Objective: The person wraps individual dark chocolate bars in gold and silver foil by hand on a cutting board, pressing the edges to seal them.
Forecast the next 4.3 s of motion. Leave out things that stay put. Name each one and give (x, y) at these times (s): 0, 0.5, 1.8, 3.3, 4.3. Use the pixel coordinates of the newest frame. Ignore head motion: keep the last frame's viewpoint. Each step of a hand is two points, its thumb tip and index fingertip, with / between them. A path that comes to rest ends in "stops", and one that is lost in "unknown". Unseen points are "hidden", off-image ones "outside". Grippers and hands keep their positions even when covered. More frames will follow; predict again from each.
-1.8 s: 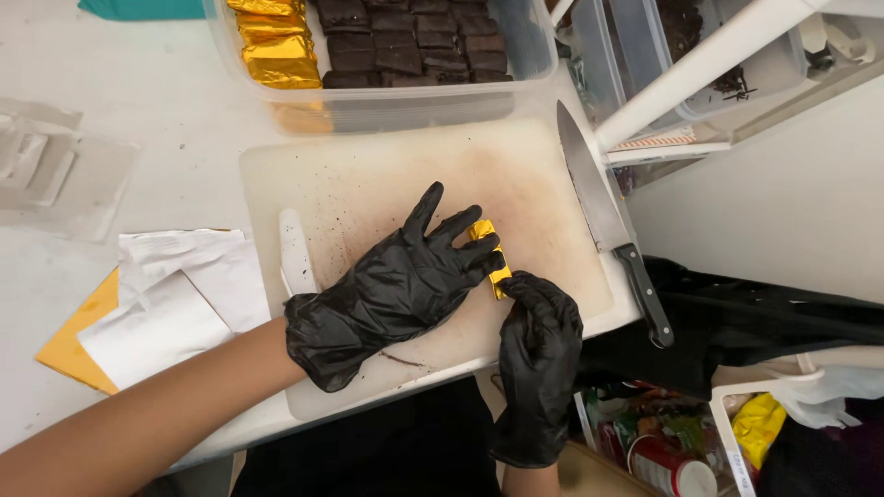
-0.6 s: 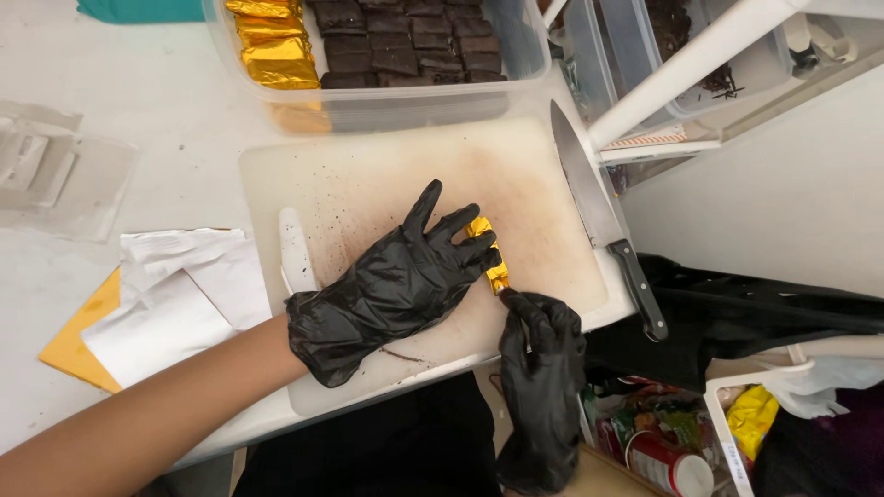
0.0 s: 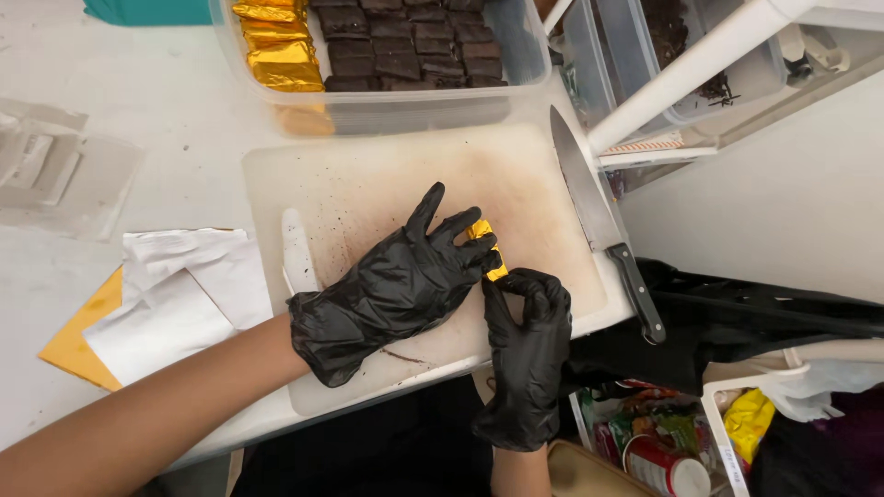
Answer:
left hand: (462, 277)/(499, 256) (465, 270)/(499, 251) (467, 278)/(498, 257) (478, 268)/(493, 231) (492, 271)/(495, 246)
right hand: (495, 287)/(503, 278) (498, 308)/(516, 292) (491, 310)/(521, 286) (495, 249)/(508, 243) (542, 215)/(555, 195)

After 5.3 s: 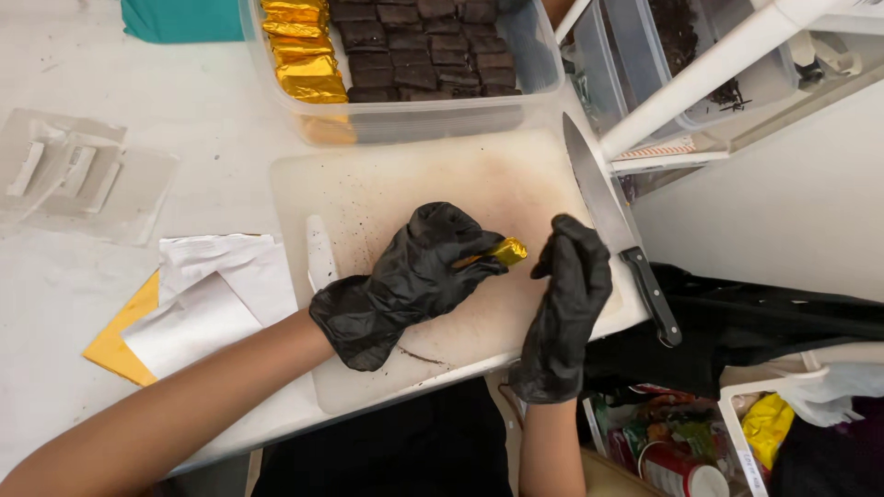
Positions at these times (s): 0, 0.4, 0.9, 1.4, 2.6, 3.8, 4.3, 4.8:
left hand: (492, 265)/(502, 240) (488, 263)/(502, 243) (491, 257)/(504, 237) (492, 256)/(503, 243) (490, 269)/(497, 222) (506, 264)/(500, 221) (491, 248)/(501, 239) (479, 269)/(499, 225)
right hand: (559, 244)/(569, 220) (518, 256)/(519, 243) (514, 248)/(507, 238) (510, 229)/(509, 222) (522, 268)/(531, 243) (501, 265)/(530, 237) (505, 263)/(522, 252) (520, 296)/(537, 277)

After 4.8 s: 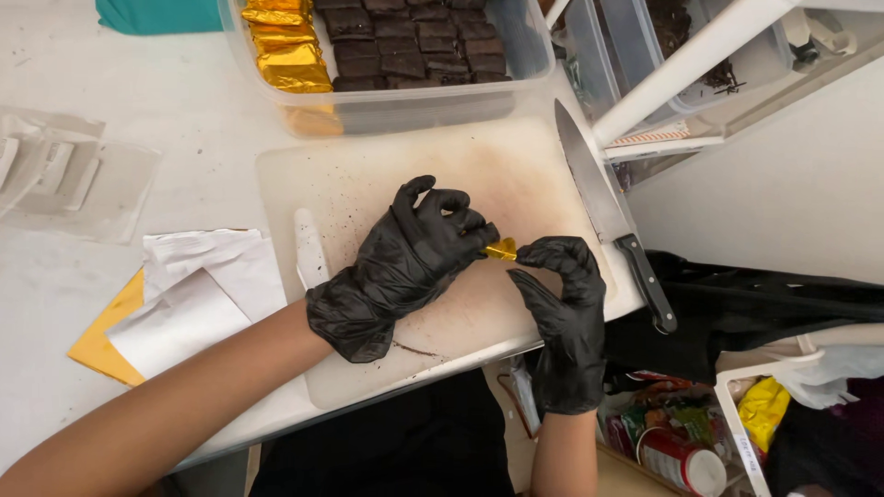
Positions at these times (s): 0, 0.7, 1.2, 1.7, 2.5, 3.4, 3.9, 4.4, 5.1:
left hand: (474, 263)/(493, 219) (488, 270)/(486, 241) (482, 280)/(493, 248) (487, 277)/(496, 263) (489, 250)/(510, 225) (493, 282)/(513, 223) (496, 255)/(496, 261) (498, 265)/(509, 270) (476, 258)/(500, 264)
right hand: (516, 290)/(533, 271) (524, 268)/(539, 241) (523, 257)/(523, 237) (487, 268)/(504, 252) (506, 267)/(514, 272) (505, 272)/(513, 256) (522, 270)/(514, 255) (506, 273)/(521, 243) (502, 274)/(520, 248)

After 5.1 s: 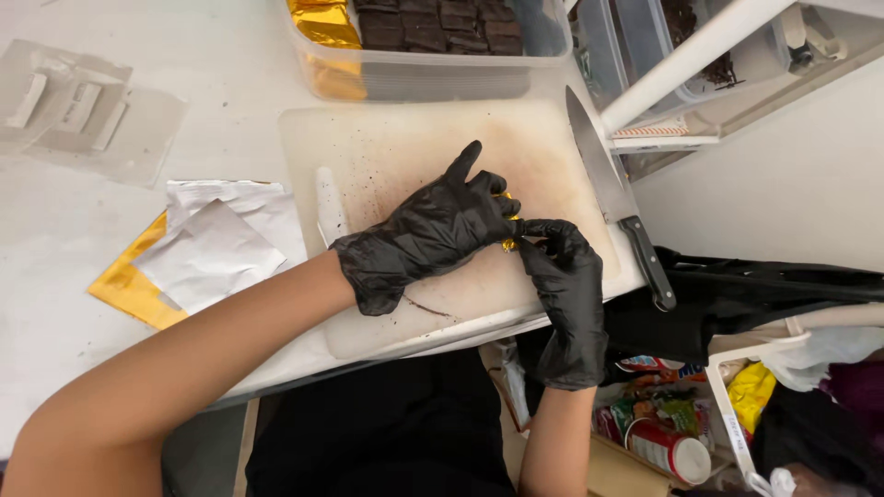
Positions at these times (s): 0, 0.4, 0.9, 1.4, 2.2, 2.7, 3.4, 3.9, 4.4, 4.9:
gold foil-wrapped chocolate bar: (510, 222) (510, 228) (514, 220) (510, 223) (508, 220) (520, 215) (526, 198) (526, 209) (528, 208) (520, 192)
left hand: (486, 224)/(509, 232) (480, 220)/(510, 227) (482, 227)/(512, 226) (508, 238)/(517, 206) (473, 177)/(499, 163) (506, 222)/(519, 188) (513, 222)/(525, 176) (510, 225)/(522, 177) (506, 234)/(534, 189) (513, 202)/(527, 191)
right hand: (510, 242)/(528, 219) (503, 244)/(520, 224) (508, 236)/(530, 224) (519, 239)/(530, 241) (549, 256)/(549, 230) (509, 226)/(533, 209) (524, 194)/(520, 176) (546, 196)/(546, 176) (557, 191)/(560, 170) (549, 195)/(556, 174)

